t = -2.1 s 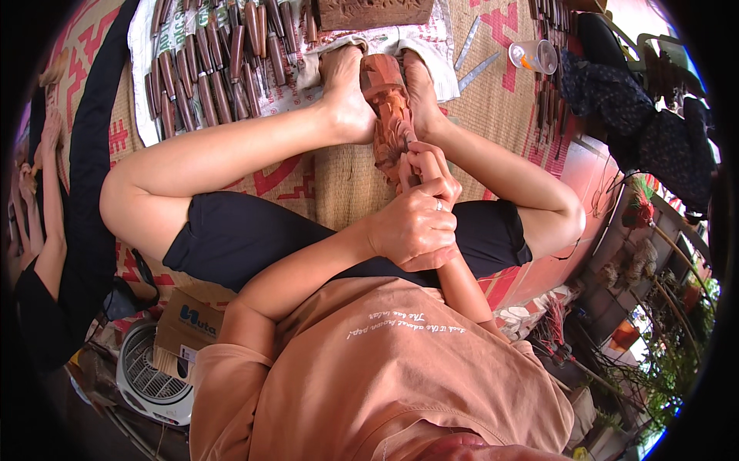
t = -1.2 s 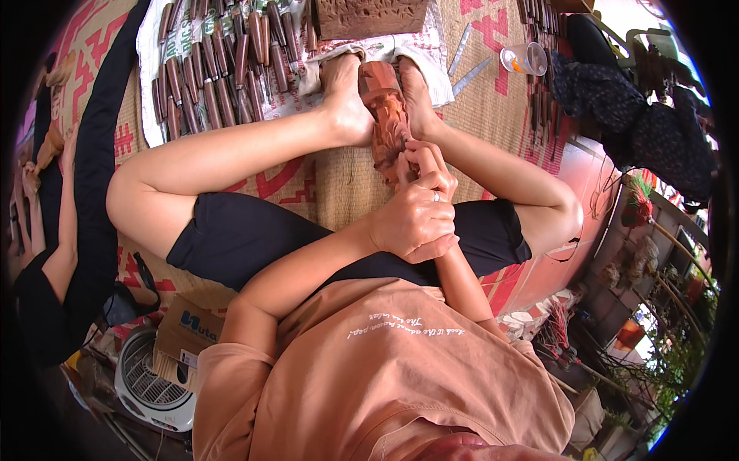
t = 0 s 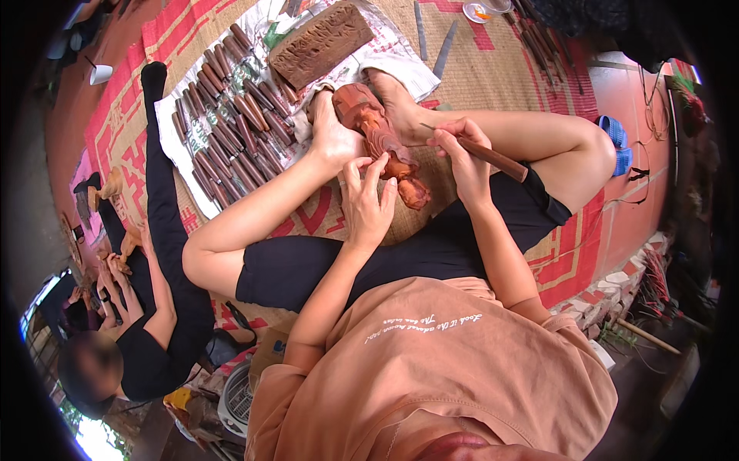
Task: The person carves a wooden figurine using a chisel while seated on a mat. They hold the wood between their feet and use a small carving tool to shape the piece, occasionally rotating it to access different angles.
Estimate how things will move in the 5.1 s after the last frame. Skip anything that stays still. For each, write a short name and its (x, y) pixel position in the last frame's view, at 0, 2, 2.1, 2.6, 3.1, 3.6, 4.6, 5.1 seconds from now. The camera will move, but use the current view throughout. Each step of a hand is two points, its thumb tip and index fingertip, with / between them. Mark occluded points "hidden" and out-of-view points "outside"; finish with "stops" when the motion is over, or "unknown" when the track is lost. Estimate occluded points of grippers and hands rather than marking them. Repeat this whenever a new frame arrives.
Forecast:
reddish carved wooden figurine: (380, 141) (375, 132) (375, 132) (375, 132) (374, 138) (383, 140) (369, 149) (366, 223)
wooden-handled carving chisel: (483, 152) (369, 145) (376, 143) (362, 138) (222, 116) (258, 111) hidden hidden
left hand: (389, 180)/(382, 156) (374, 146)/(385, 149) (380, 147)/(389, 154) (364, 140)/(370, 141) (233, 118)/(224, 121) (265, 119)/(242, 112) (366, 171)/(325, 143) (382, 203)/(352, 155)
right hand: (440, 130)/(442, 134) (375, 191)/(389, 190) (377, 189)/(381, 189) (377, 184)/(381, 188) (390, 148)/(398, 128) (379, 157)/(390, 132) (405, 159)/(377, 147) (400, 197)/(356, 193)

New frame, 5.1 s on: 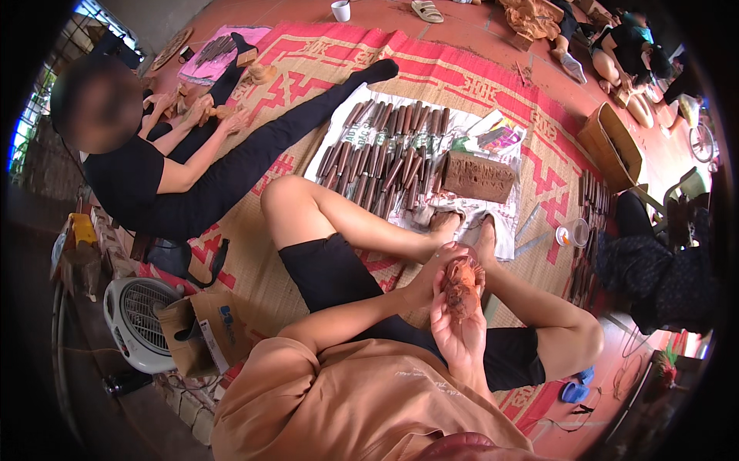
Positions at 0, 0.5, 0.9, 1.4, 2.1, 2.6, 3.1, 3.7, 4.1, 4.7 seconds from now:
reddish carved wooden figurine: (461, 284) (446, 275) (459, 283) (451, 272) (422, 240) (428, 240) (454, 256) (460, 249) (460, 250) (463, 260)
wooden-handled carving chisel: (439, 172) (439, 172) (439, 172) (439, 172) (444, 175) (477, 175) (546, 272) (550, 297) (555, 281) (529, 267)
left hand: (457, 287)/(465, 249) (448, 279)/(460, 267) (461, 288)/(477, 291) (453, 267)/(467, 282) (403, 224)/(433, 235) (409, 219)/(436, 240) (446, 237)/(459, 249) (448, 226)/(465, 238) (444, 224)/(464, 244) (452, 242)/(462, 247)
right hand: (482, 287)/(461, 267) (512, 287)/(516, 265) (476, 238)/(476, 222) (459, 236)/(458, 223) (432, 194)/(442, 197) (457, 203)/(462, 201) (511, 258)/(511, 257) (520, 266)/(502, 266) (532, 271)/(504, 273) (505, 250)/(499, 252)

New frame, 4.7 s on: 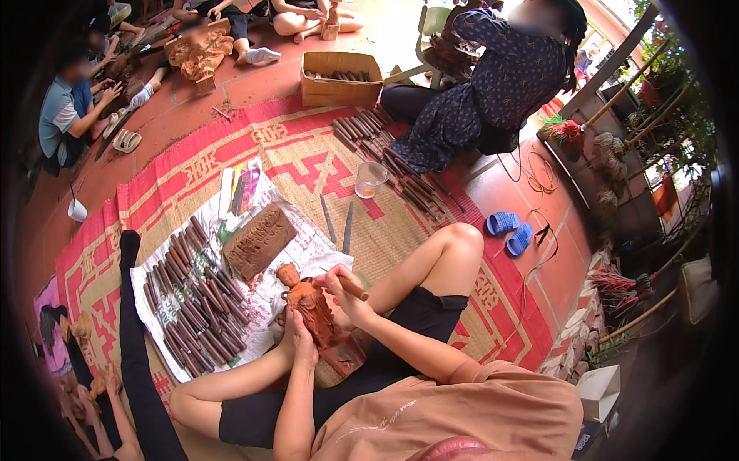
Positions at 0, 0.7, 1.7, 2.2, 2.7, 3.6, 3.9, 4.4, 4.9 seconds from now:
reddish carved wooden figurine: (313, 315) (328, 319) (324, 318) (323, 319) (323, 318) (324, 318) (323, 318) (320, 321) (332, 319)
wooden-handled carving chisel: (344, 285) (329, 275) (323, 274) (323, 275) (324, 275) (324, 275) (325, 276) (320, 274) (333, 275)
left hand: (294, 311)/(306, 300) (165, 369)/(193, 361) unknown
right hand: (327, 275)/(327, 279) (302, 275)/(312, 272) (299, 274)/(310, 272) (298, 274)/(309, 271) (298, 272)/(309, 269) (296, 275)/(306, 271) (294, 276)/(306, 273) (294, 274)/(305, 271) (289, 276)/(299, 273)

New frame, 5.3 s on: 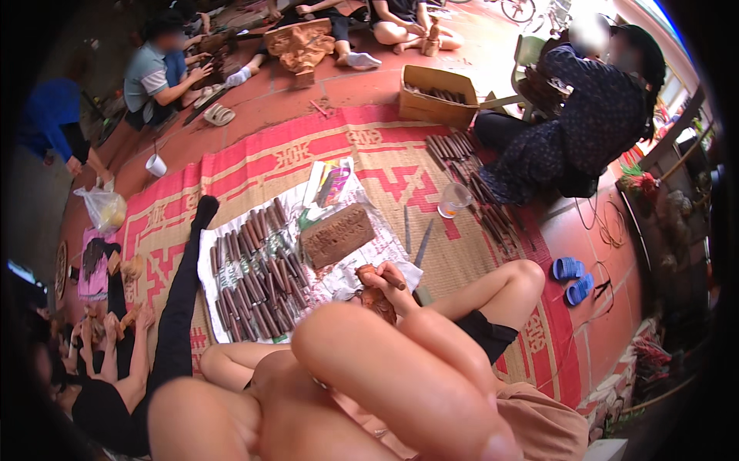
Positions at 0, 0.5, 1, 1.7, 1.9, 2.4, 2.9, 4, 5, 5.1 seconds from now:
reddish carved wooden figurine: (376, 298) (367, 298) (383, 302) (396, 345) (396, 334) (384, 322) (377, 326) (377, 313) (350, 334) (350, 334)
wooden-handled carving chisel: (393, 280) (386, 279) (401, 273) (400, 272) (400, 271) (396, 276) (391, 279) (436, 300) (400, 322) (400, 322)
right hand: (371, 275)/(382, 274) (363, 278)/(375, 276) (376, 271)/(386, 270) (372, 272)/(381, 274) (378, 270)/(387, 271) (371, 274)/(383, 275) (367, 270)/(373, 276) (416, 295)/(417, 290) (377, 320)/(375, 320) (377, 320)/(375, 320)

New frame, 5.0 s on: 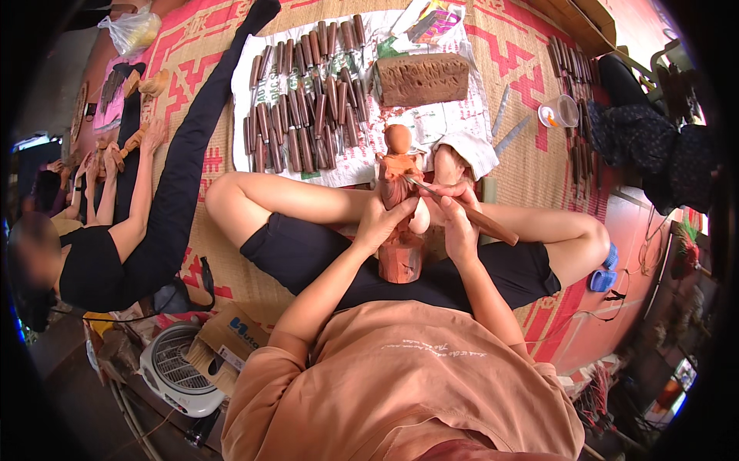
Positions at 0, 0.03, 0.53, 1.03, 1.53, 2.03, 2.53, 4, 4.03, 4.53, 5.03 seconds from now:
reddish carved wooden figurine: (400, 198) (400, 199) (405, 197) (409, 198) (408, 198) (406, 194) (395, 185) (406, 186) (405, 183) (407, 183) (405, 189)
wooden-handled carving chisel: (469, 213) (469, 213) (453, 246) (463, 243) (452, 248) (471, 236) (445, 238) (448, 222) (445, 219) (437, 225) (443, 220)
left hand: (416, 200)/(409, 183) (416, 200)/(408, 183) (424, 204)/(399, 180) (427, 203)/(402, 181) (429, 207)/(404, 181) (427, 199)/(401, 173) (408, 185)/(397, 168) (404, 167)/(405, 162) (404, 167)/(405, 160) (387, 161)/(395, 153) (411, 171)/(410, 153)
right hand: (444, 198)/(440, 196) (444, 199)/(441, 197) (429, 218)/(436, 212) (435, 215)/(440, 211) (426, 218)/(433, 213) (443, 209)/(445, 201) (418, 211)/(427, 201) (429, 201)/(429, 198) (427, 201)/(428, 198) (417, 206)/(418, 197) (428, 199)/(433, 189)

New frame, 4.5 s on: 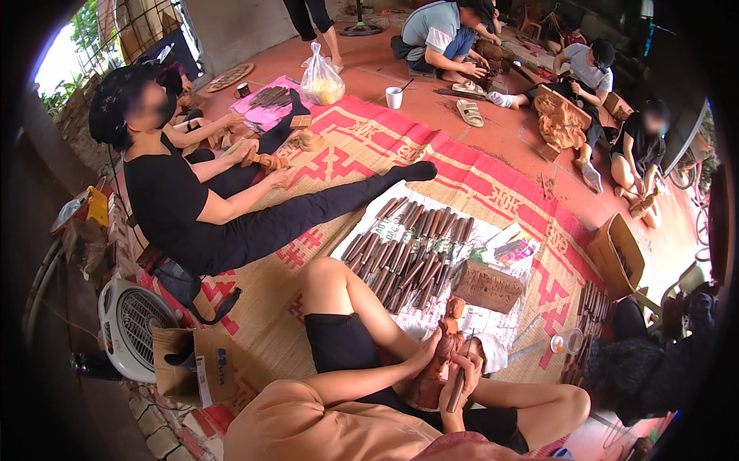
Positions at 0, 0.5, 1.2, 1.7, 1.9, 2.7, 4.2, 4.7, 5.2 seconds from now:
wooden-handled carving chisel: (458, 380) (461, 381) (467, 390) (466, 384) (458, 384) (464, 387) (451, 391) stops
left hand: (440, 329)/(443, 328) (455, 342)/(456, 332) (448, 342)/(454, 343) (437, 334)/(445, 341) (430, 328)/(442, 341) (457, 344)/(462, 341) (432, 330)/(441, 336) (452, 348)/(440, 335) (450, 351)/(441, 337)
right hand: (454, 362)/(455, 358) (460, 363)/(464, 359) (462, 375)/(466, 365) (460, 372)/(474, 362) (448, 367)/(464, 358) (463, 369)/(473, 357) (446, 380)/(458, 365) (445, 379)/(456, 363) (444, 379)/(449, 367)

